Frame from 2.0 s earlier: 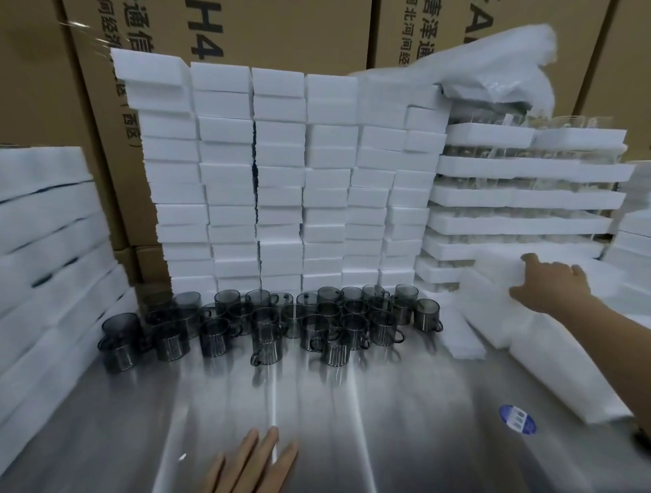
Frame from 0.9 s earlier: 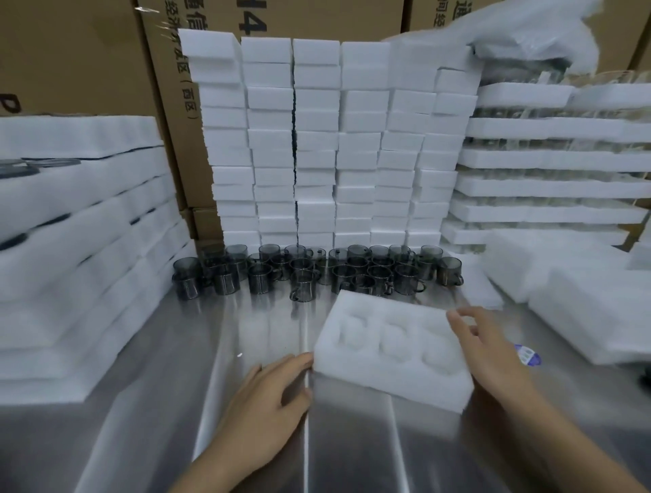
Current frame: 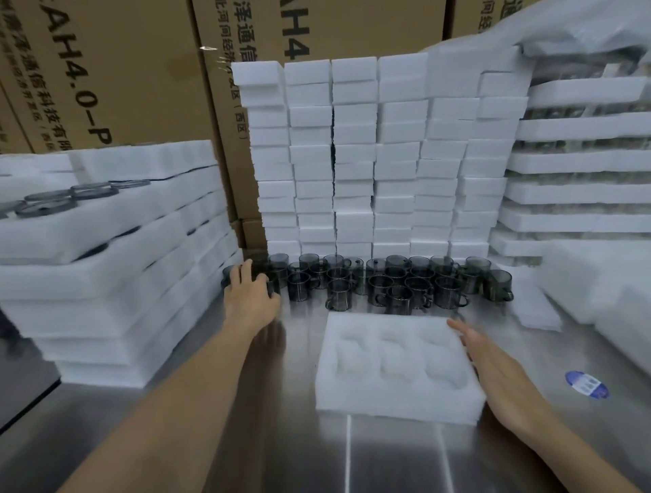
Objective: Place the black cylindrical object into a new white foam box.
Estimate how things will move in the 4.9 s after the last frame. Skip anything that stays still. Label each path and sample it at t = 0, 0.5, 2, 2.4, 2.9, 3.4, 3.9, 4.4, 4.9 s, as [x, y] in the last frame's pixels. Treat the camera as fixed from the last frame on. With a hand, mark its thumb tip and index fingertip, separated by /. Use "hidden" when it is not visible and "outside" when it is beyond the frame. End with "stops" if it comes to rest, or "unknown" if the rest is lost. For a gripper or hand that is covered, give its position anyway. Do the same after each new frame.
white foam tray with six slots: [399, 366] [399, 371] [375, 457] stops
smoky black glass mug: [267, 287] [276, 308] [276, 273] [284, 290] [301, 305] [384, 358] [400, 358] [374, 357] [385, 360]
left hand: [275, 293]/[264, 282] [289, 315]/[275, 292] [296, 296]/[240, 247] [272, 275]/[319, 307] [284, 284]/[324, 322] [384, 352]/[385, 356] [387, 383]/[378, 321] [372, 380]/[369, 336] [407, 403]/[388, 326]
right hand: [472, 328]/[447, 321] [470, 335]/[447, 324] [454, 351]/[439, 332] [454, 349]/[443, 328] [452, 349]/[443, 330] [390, 376]/[405, 314] [389, 388]/[405, 333] [396, 374]/[400, 323] [397, 381]/[402, 329]

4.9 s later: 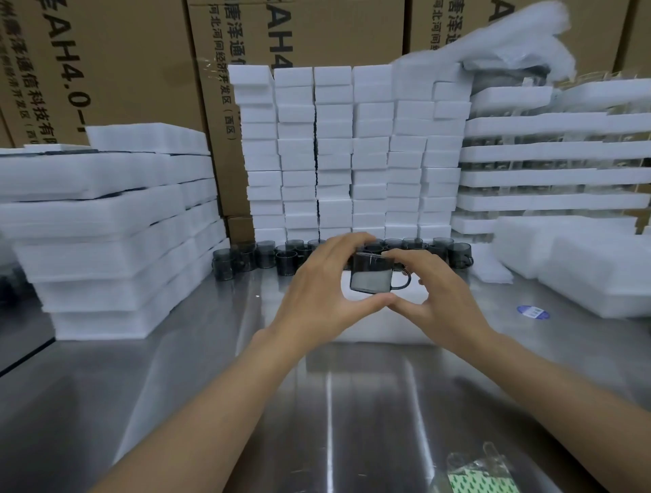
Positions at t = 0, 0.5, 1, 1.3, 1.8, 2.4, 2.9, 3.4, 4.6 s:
white foam tray with six slots: [374, 323] [374, 323] [374, 323] [373, 328] [372, 328] [373, 328] [371, 329] [371, 329] [370, 339]
smoky black glass mug: [372, 272] [363, 288] [417, 255] [393, 276] [395, 280] [396, 288] stops
left hand: [392, 297]/[374, 240] [381, 313]/[368, 247] [343, 268]/[350, 261] [361, 306]/[352, 297] [359, 306]/[352, 297] [359, 307]/[353, 298] [360, 306]/[353, 299] [361, 306]/[354, 299] [274, 250]/[267, 247]
right hand: [382, 295]/[385, 254] [387, 286]/[380, 277] [436, 253]/[432, 250] [415, 270]/[413, 268] [414, 285]/[420, 288] [405, 294]/[419, 299] [399, 278]/[386, 262] [394, 291]/[379, 280] [410, 261]/[414, 255]

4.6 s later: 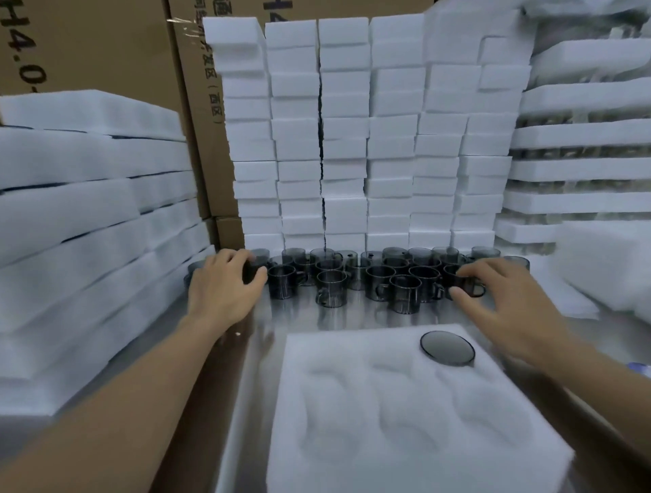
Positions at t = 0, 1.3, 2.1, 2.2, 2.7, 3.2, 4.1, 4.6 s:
smoky black glass mug: hidden [387, 271] [404, 285] [404, 285] [404, 285] [398, 275] [396, 297] [396, 297]
smoky black glass mug: hidden [410, 262] [415, 268] [415, 268] [415, 268] hidden hidden [411, 276]
bunch of smoky black glass mugs: [262, 272] [262, 298] [248, 328] [247, 329] [274, 316] stops
bunch of smoky black glass mugs: [427, 285] [423, 307] [445, 326] [447, 328] [457, 335] stops
left hand: [263, 267]/[255, 261] [297, 269]/[281, 266] [303, 291]/[273, 303] [304, 293]/[277, 304] [290, 308]/[282, 296] [285, 323]/[286, 321] [286, 325]/[285, 328] [286, 327]/[286, 328]
right hand: [454, 288]/[457, 278] [393, 288]/[391, 278] [413, 313]/[417, 307] [417, 316]/[420, 310] [425, 284]/[422, 263] [396, 266]/[386, 258] [401, 279]/[395, 279] [417, 264]/[410, 277]

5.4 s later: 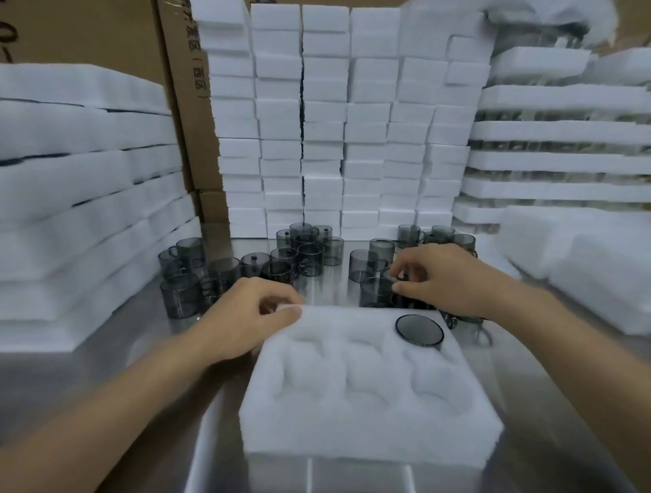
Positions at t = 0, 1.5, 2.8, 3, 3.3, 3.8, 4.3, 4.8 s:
white foam tray with six slots: [368, 381] [326, 419] stops
smoky black glass mug: [405, 285] [356, 262] [313, 261] [317, 276] [338, 280] [326, 280] [335, 284] [356, 275]
left hand: [304, 304]/[308, 317] [340, 311]/[325, 219] [298, 229]/[335, 277] [308, 247]/[339, 295] [325, 252]/[339, 284] [313, 244]/[335, 286] [327, 253]/[340, 278] [323, 252]/[342, 267]
right hand: [392, 283]/[393, 280] [373, 286]/[365, 273] [356, 307]/[369, 214] [344, 313]/[341, 241] [353, 315]/[342, 247] [351, 316]/[345, 246] [337, 315]/[344, 250] [343, 305]/[363, 242]

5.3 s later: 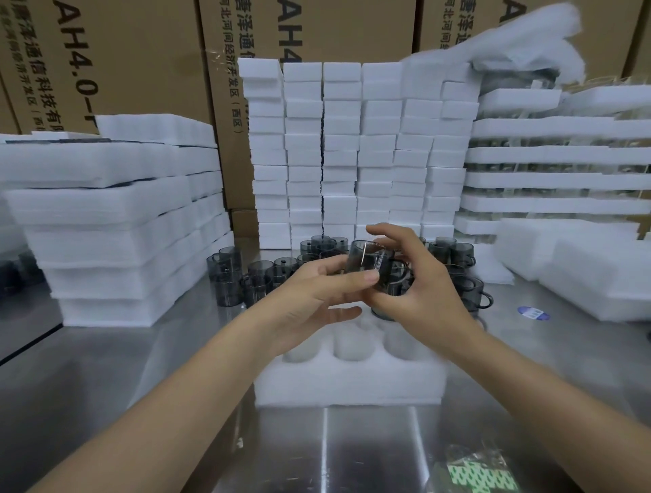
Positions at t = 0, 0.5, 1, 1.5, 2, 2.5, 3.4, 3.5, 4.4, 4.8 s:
smoky black glass mug: [370, 264] [364, 250] [379, 255] [363, 254] [355, 276] [395, 306] [406, 344] stops
smoky black glass mug: hidden hidden hidden hidden hidden hidden hidden hidden [423, 280] [355, 243]
left hand: [377, 274]/[380, 265] [351, 252]/[373, 259] [353, 233]/[363, 244] [337, 245]/[358, 251] [361, 264]/[361, 256] [344, 256]/[359, 262] [355, 275]/[362, 268] [349, 272]/[359, 266] [300, 262]/[312, 260] [365, 267]/[347, 213]
right hand: [362, 290]/[368, 232] [365, 278]/[377, 231] [363, 276]/[374, 232] [364, 277]/[371, 234] [359, 283]/[356, 260] [385, 289]/[424, 298] [386, 297]/[408, 302] [388, 253]/[383, 268] [419, 293]/[432, 294] [375, 265]/[368, 242]

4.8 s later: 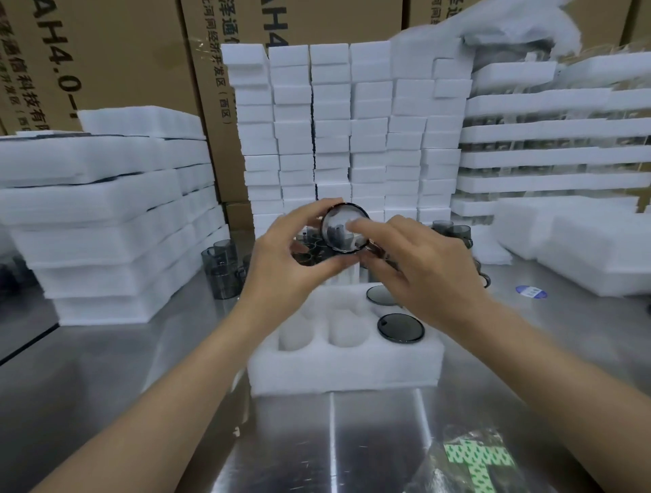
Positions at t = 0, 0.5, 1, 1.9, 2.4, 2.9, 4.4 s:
smoky black glass mug: [345, 228] [337, 224] [358, 223] [340, 226] [381, 236] [369, 251] [340, 293]
left hand: [356, 251]/[335, 197] [346, 243]/[324, 191] [357, 248]/[325, 192] [352, 251]/[326, 200] [341, 244]/[343, 225] [357, 250]/[357, 237] [336, 299]/[343, 260]
right hand: [366, 249]/[358, 226] [368, 247]/[373, 236] [368, 251]/[358, 282] [359, 261]/[368, 212] [361, 259]/[372, 216] [348, 272]/[360, 217] [358, 285]/[348, 282]

